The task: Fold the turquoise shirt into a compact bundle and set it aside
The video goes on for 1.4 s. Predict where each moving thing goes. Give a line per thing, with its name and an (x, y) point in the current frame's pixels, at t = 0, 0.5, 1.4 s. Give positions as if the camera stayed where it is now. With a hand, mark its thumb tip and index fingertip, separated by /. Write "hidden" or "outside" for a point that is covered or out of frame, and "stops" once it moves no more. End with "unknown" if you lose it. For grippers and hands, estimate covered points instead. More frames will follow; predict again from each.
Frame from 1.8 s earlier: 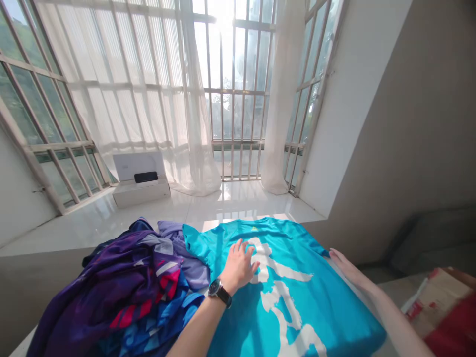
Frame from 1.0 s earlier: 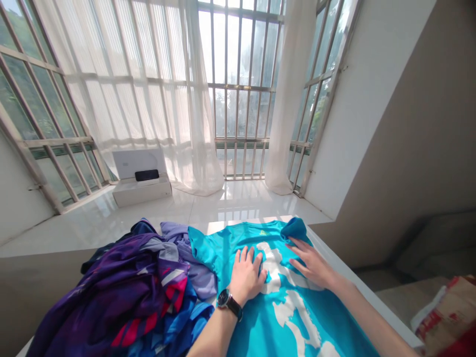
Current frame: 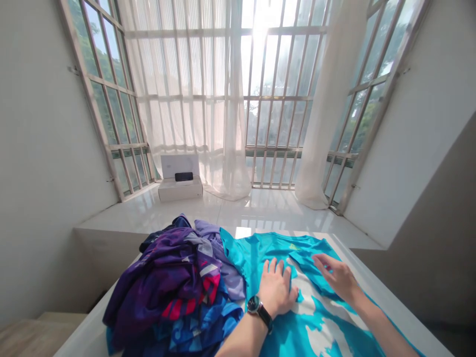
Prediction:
turquoise shirt with white lettering: (311, 300) (305, 296) (316, 318)
left hand: (300, 288)/(293, 268) (302, 287)/(292, 267) (286, 253)/(278, 242)
right hand: (313, 260)/(310, 263) (287, 241)/(287, 236) (337, 298)/(337, 280)

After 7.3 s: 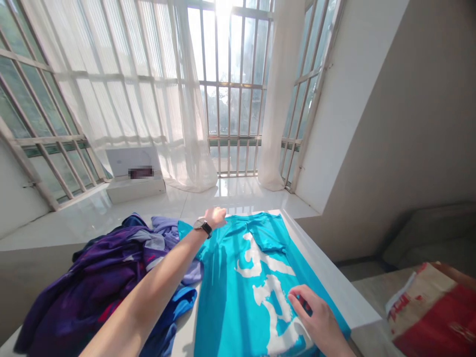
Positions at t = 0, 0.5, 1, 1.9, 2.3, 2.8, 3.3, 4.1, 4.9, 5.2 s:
turquoise shirt with white lettering: (260, 281) (256, 284) (255, 277) (252, 265) (255, 257) (257, 256) (257, 255) (259, 266) stops
left hand: (227, 223)/(225, 218) (183, 251)/(191, 247) unknown
right hand: (289, 294)/(290, 303) (287, 298)/(290, 301) (288, 297)/(291, 302) (238, 238)/(240, 242) (239, 235)/(240, 237) (232, 250)/(234, 244) (247, 234)/(247, 232) (256, 233)/(257, 235) (251, 232)/(253, 234) (248, 234)/(250, 229)

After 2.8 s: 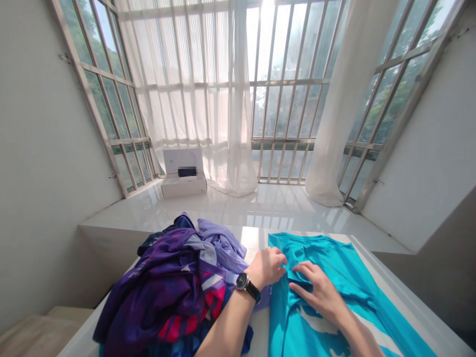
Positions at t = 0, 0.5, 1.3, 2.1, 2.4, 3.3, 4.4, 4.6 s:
turquoise shirt with white lettering: (331, 300) (329, 298) (329, 313) (329, 313) (327, 314) (330, 307) (330, 303) (331, 302)
left hand: (285, 270)/(291, 268) (282, 267)/(287, 265) (279, 262)/(272, 250) (276, 236)/(274, 238) (269, 236)/(267, 238) (294, 251)/(294, 240) (289, 247)/(287, 241) (286, 243)/(287, 239)
right hand: (291, 280)/(292, 272) (311, 263)/(309, 260) (321, 263)/(320, 265) (316, 261)/(316, 263) (313, 264)/(313, 256) (307, 267)/(299, 252) (310, 267)/(312, 268) (314, 265)/(314, 265)

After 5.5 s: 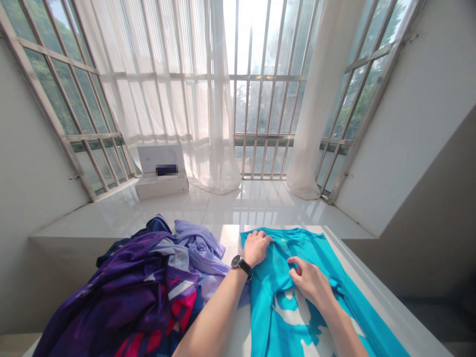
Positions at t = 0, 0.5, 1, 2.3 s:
left hand: (263, 244)/(273, 241) (271, 244)/(271, 242) (264, 247)/(275, 247) (259, 238)/(253, 237)
right hand: (294, 268)/(287, 263) (290, 267)/(283, 260) (289, 270)/(279, 255) (288, 263)/(284, 255)

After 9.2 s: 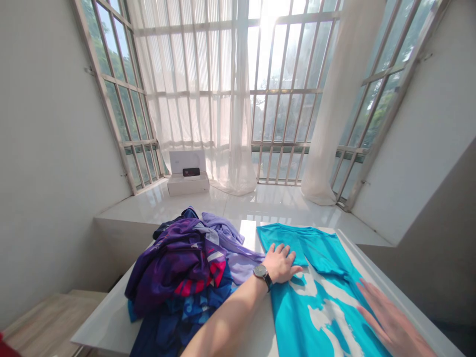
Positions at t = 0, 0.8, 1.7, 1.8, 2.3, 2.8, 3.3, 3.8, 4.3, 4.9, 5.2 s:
turquoise shirt with white lettering: (325, 295) (320, 293) (317, 291) (315, 286) (315, 284) (316, 290) (319, 299) (317, 281) (313, 273) (311, 269) (312, 268)
left hand: (301, 269)/(297, 254) (312, 279)/(302, 255) (311, 279)/(300, 257) (311, 278)/(301, 257) (311, 274)/(299, 257) (311, 277)/(302, 258) (312, 281)/(306, 261) (314, 282)/(303, 257) (311, 278)/(302, 252) (314, 282)/(298, 255) (315, 283)/(299, 254)
right hand: (357, 308)/(350, 286) (338, 285)/(335, 264) (315, 244)/(308, 243) (307, 237)/(300, 236) (296, 236)/(300, 236) (306, 232)/(305, 228) (326, 262)/(326, 254) (298, 248)/(299, 237) (296, 243)/(293, 231) (291, 247)/(288, 237) (290, 251)/(288, 238)

